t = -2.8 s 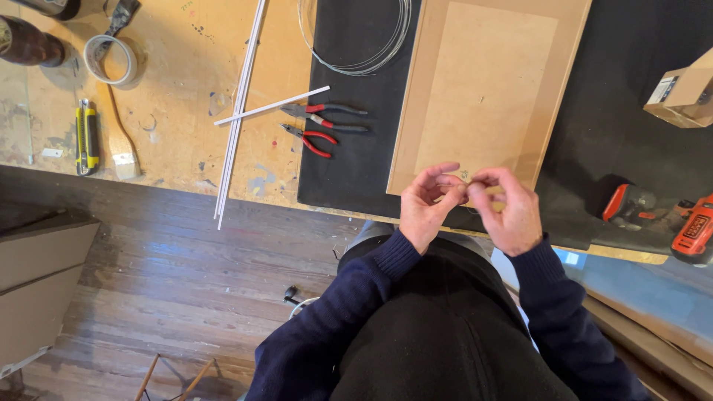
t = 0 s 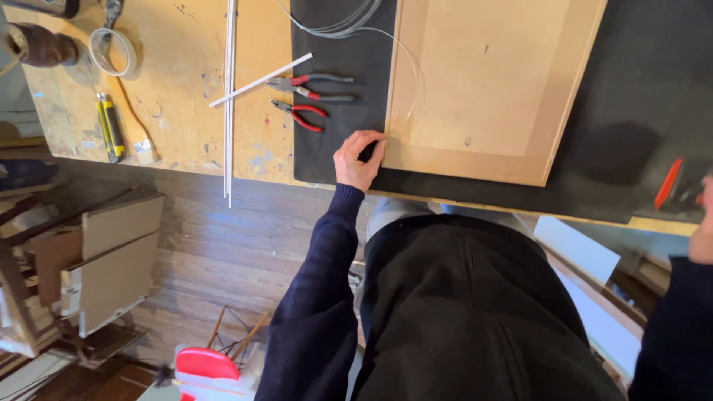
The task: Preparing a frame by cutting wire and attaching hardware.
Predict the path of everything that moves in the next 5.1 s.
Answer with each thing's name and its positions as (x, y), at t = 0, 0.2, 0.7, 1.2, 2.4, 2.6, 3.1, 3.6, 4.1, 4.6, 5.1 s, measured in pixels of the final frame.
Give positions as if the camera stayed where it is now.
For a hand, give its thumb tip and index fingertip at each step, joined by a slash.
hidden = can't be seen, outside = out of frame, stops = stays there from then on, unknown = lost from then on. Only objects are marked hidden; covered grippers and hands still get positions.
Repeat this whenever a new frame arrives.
orange and black cordless drill: (691, 192) (675, 208) (451, 202) (454, 189) (442, 177) stops
short piece of wire with looped ends: (413, 65) (400, 61) (410, 68) (420, 75) (396, 76) (396, 82) (396, 84) (396, 80) (390, 64) (386, 67) (374, 80)
right hand: (708, 211)/(693, 208) (633, 217)/(638, 202) (428, 216)/(430, 194) (423, 204)/(424, 181) (412, 197)/(413, 168) (412, 198)/(412, 170) (412, 197)/(414, 172) (411, 196)/(414, 168) (411, 194)/(416, 168) (418, 197)/(418, 169) (423, 195)/(422, 172)

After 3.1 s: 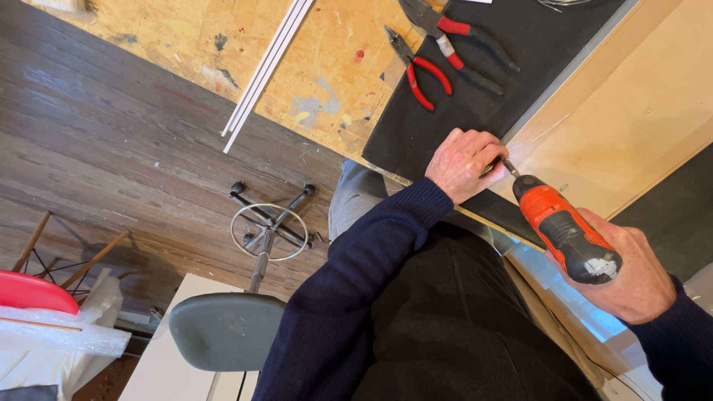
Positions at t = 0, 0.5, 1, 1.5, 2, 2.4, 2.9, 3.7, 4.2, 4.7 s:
orange and black cordless drill: (561, 228) (565, 226) (566, 225) (563, 224) (556, 228) (565, 220) (566, 256) (689, 271) stops
short piece of wire with looped ends: (582, 98) (584, 91) (591, 66) (580, 66) (551, 72) (535, 69) (538, 87) (498, 51) (529, 59) (622, 84)
left hand: (501, 165)/(502, 155) (501, 165)/(502, 155) (500, 165)/(502, 155) (501, 166)/(502, 156) (501, 165)/(506, 140) (500, 164)/(507, 142) (497, 168)/(506, 143) (480, 83)/(469, 63) (523, 25)/(512, 6) (631, 113)/(636, 99)
right hand: (550, 254)/(559, 222) (550, 252)/(561, 218) (552, 250)/(562, 218) (558, 258)/(563, 220) (560, 255)/(566, 225) (567, 253)/(562, 211) (574, 289)/(574, 238) (702, 268)/(699, 266) (651, 281)/(663, 283) (652, 108)/(666, 101)

